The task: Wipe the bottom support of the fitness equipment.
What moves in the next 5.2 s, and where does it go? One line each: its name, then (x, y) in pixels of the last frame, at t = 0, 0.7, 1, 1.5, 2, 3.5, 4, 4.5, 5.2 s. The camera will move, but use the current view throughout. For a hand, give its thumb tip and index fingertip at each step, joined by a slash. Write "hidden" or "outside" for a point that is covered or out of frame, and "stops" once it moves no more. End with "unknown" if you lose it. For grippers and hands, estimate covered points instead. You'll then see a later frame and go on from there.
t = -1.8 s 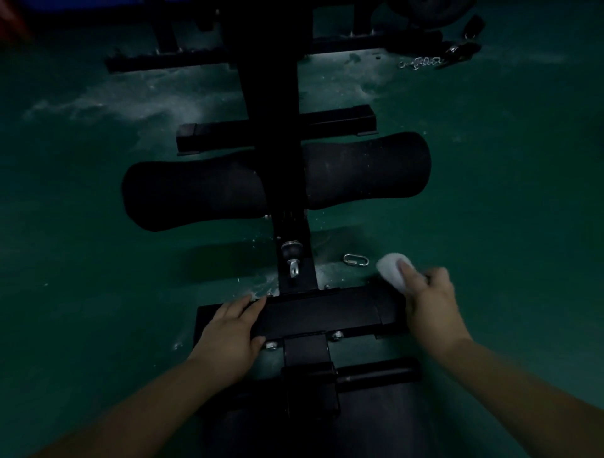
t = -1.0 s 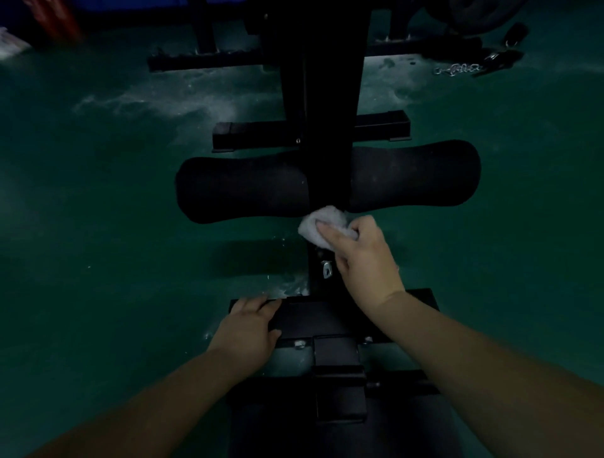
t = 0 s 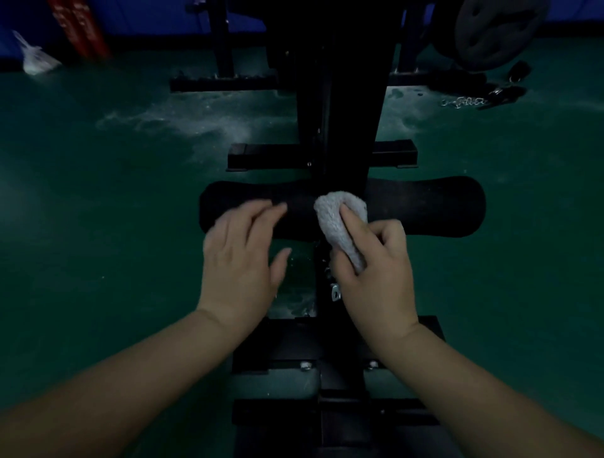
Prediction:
light grey cleaning cloth: (339, 222) (325, 232) (326, 262) (338, 222) outside outside outside hidden hidden
left hand: (283, 248)/(275, 206) (275, 245)/(258, 188) (269, 249)/(258, 190) (264, 229)/(261, 196) (280, 136)/(271, 104) outside outside unknown
right hand: (341, 248)/(345, 203) (319, 269)/(321, 220) (326, 304)/(321, 253) (343, 266)/(335, 212) outside outside outside unknown

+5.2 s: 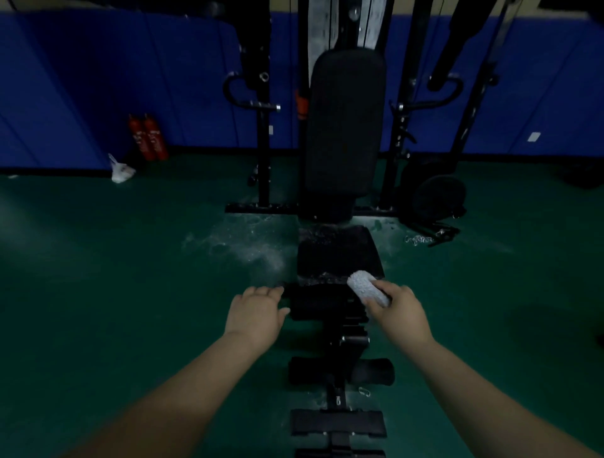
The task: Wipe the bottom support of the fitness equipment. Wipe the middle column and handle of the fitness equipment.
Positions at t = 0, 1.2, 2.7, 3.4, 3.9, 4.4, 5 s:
light grey cleaning cloth: (366, 287) (280, 110) (251, 57) (254, 87) (256, 86) (231, 69) (241, 63)
left hand: (288, 303)/(281, 280) (218, 110)/(220, 99) (236, 18)/outside (236, 18)/outside (236, 17)/outside (230, 67)/(236, 59) (237, 61)/(239, 56)
right hand: (366, 296)/(375, 277) (274, 112)/(288, 106) (247, 57)/(254, 51) (252, 86)/(256, 89) (254, 83)/(260, 85) (229, 74)/(226, 70) (251, 48)/(252, 34)

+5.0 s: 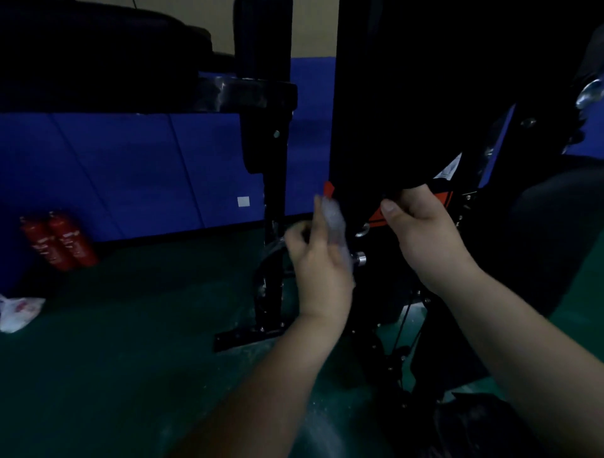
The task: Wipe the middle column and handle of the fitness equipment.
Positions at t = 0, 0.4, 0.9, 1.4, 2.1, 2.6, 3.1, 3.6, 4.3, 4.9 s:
light grey cleaning cloth: (335, 229) (349, 210) (317, 220) (285, 238) (321, 263) (314, 275) (297, 248) (304, 235) (278, 244) (279, 319)
left hand: (329, 230)/(318, 206) (344, 212)/(329, 175) (312, 217)/(304, 210) (276, 248)/(277, 220) (314, 273)/(324, 259) (321, 283)/(306, 272) (297, 253)/(298, 230) (294, 245)/(298, 234) (271, 248)/(276, 228) (277, 303)/(272, 290)
right hand: (380, 202)/(376, 163) (358, 211)/(370, 167) (334, 212)/(360, 176) (327, 232)/(352, 191) (376, 249)/(359, 205) (360, 247)/(358, 196) (334, 237)/(348, 203) (330, 237)/(345, 206) (331, 237)/(346, 204) (355, 262)/(357, 243)

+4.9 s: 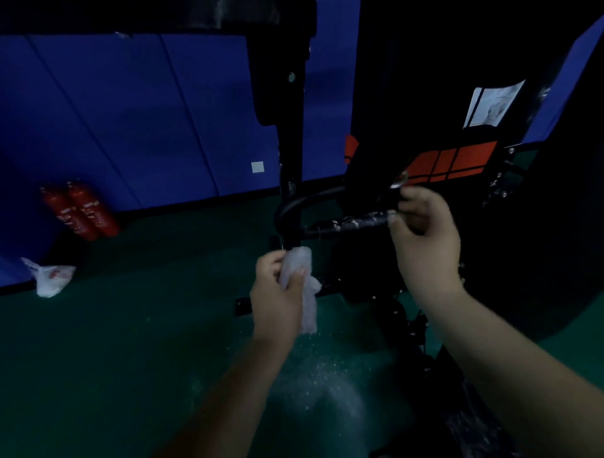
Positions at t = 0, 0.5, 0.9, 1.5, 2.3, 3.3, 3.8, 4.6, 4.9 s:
light grey cleaning cloth: (301, 283) (333, 275) (311, 228) (393, 218) (396, 213) (329, 216) (322, 246) (310, 266) (353, 253)
left hand: (299, 266)/(292, 251) (306, 254)/(310, 239) (291, 214)/(291, 197) (291, 216)/(296, 201) (292, 216)/(296, 202) (291, 219)/(292, 200) (291, 220)/(292, 203) (291, 220)/(292, 206) (291, 220)/(293, 208)
right hand: (391, 217)/(395, 193) (336, 259)/(328, 250) (316, 237)/(316, 214) (405, 227)/(404, 220) (396, 216)/(400, 206) (329, 240)/(334, 215) (304, 236)/(306, 230) (317, 248)/(305, 244) (363, 240)/(354, 232)

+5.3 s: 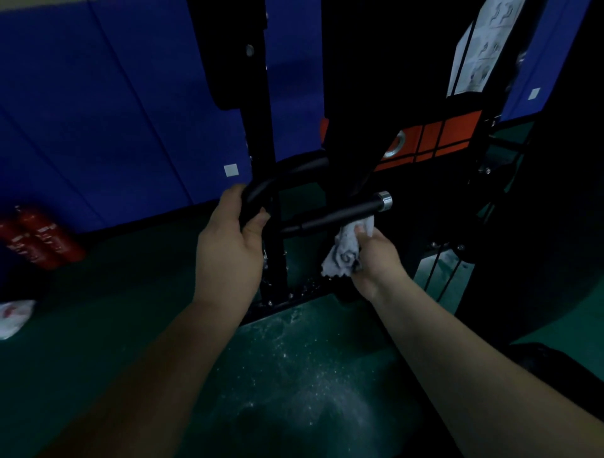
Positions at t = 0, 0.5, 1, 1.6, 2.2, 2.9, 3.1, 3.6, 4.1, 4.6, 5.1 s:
light grey cleaning cloth: (346, 248) (340, 280) (296, 246) hidden hidden hidden hidden hidden hidden hidden hidden
left hand: (259, 211)/(258, 190) (260, 232)/(224, 185) (293, 184)/(292, 141) unknown
right hand: (356, 226)/(341, 224) (332, 265)/(335, 238) (305, 212)/(274, 203) unknown

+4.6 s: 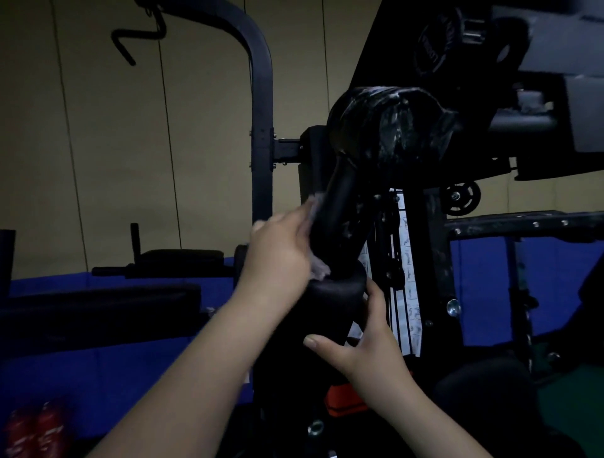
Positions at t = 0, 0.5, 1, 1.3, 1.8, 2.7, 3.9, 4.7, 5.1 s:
light grey cleaning cloth: (315, 236) (322, 216) (326, 196) (337, 206) (366, 211) (417, 97) (437, 93) (413, 58) (422, 76)
left hand: (309, 219)/(318, 189) (307, 223)/(321, 178) (315, 193)/(326, 139) (327, 207)/(335, 160) (374, 249)/(381, 208) (411, 149)/(436, 106) (432, 154)/(480, 115) (419, 45)/outside (431, 71)/(457, 63)
right hand: (304, 341)/(355, 272) (304, 340)/(355, 273) (337, 287)/(360, 242) (341, 285)/(344, 242) (341, 289)/(343, 245) (344, 285)/(345, 246) (440, 165)/(465, 100) (487, 112)/(466, 86) (477, 112)/(466, 91)

